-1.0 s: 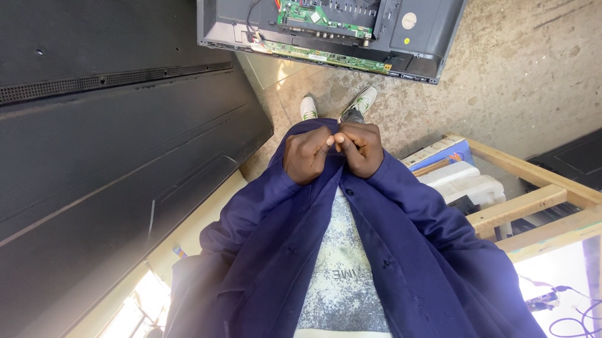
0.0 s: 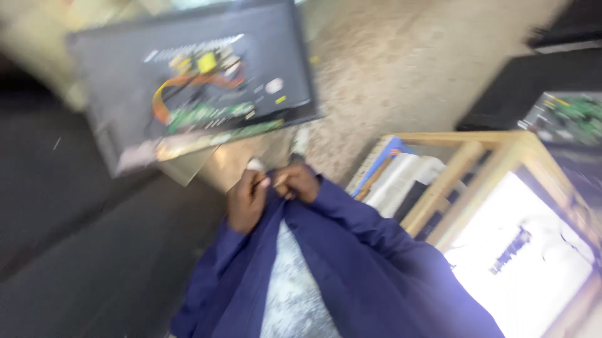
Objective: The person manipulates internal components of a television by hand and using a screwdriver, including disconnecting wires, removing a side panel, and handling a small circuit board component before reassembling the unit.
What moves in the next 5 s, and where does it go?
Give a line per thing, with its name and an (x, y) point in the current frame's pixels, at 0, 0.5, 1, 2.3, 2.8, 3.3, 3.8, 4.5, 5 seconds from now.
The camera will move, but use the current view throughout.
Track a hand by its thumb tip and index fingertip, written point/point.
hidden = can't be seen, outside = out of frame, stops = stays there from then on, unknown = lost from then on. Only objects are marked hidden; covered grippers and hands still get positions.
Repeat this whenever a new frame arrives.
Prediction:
black flat-screen television: (196, 84) (196, 84) (196, 84) (206, 81) (193, 76) (158, 17) outside outside outside
left hand: (265, 180)/(261, 180) (289, 152)/(283, 154) (274, 140)/(269, 141) (214, 155)/(214, 149) (189, 144)/(193, 148) (119, 40)/(137, 59) outside outside outside
right hand: (281, 178)/(277, 185) (334, 152)/(329, 150) (378, 79)/(371, 73) (315, 101)/(311, 110) (325, 93)/(322, 74) (333, 36)/(332, 24) outside outside outside

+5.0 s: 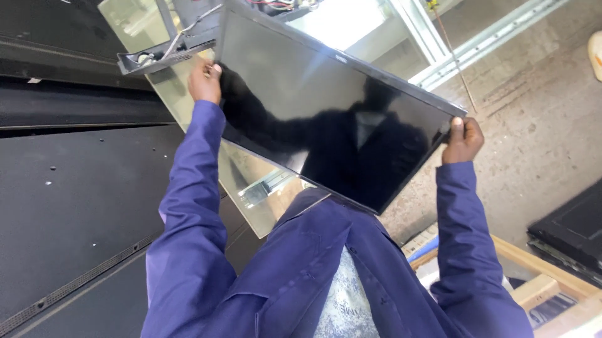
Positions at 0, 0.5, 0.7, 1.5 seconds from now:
black flat-screen television: (329, 113) (324, 144) (322, 144) (327, 142)
left hand: (217, 67)/(214, 63) (226, 103)/(223, 102) (227, 103)/(222, 102) (233, 104)/(226, 101)
right hand: (459, 117)/(454, 126) (443, 132)/(446, 147) (441, 132)/(447, 147) (440, 140)/(442, 137)

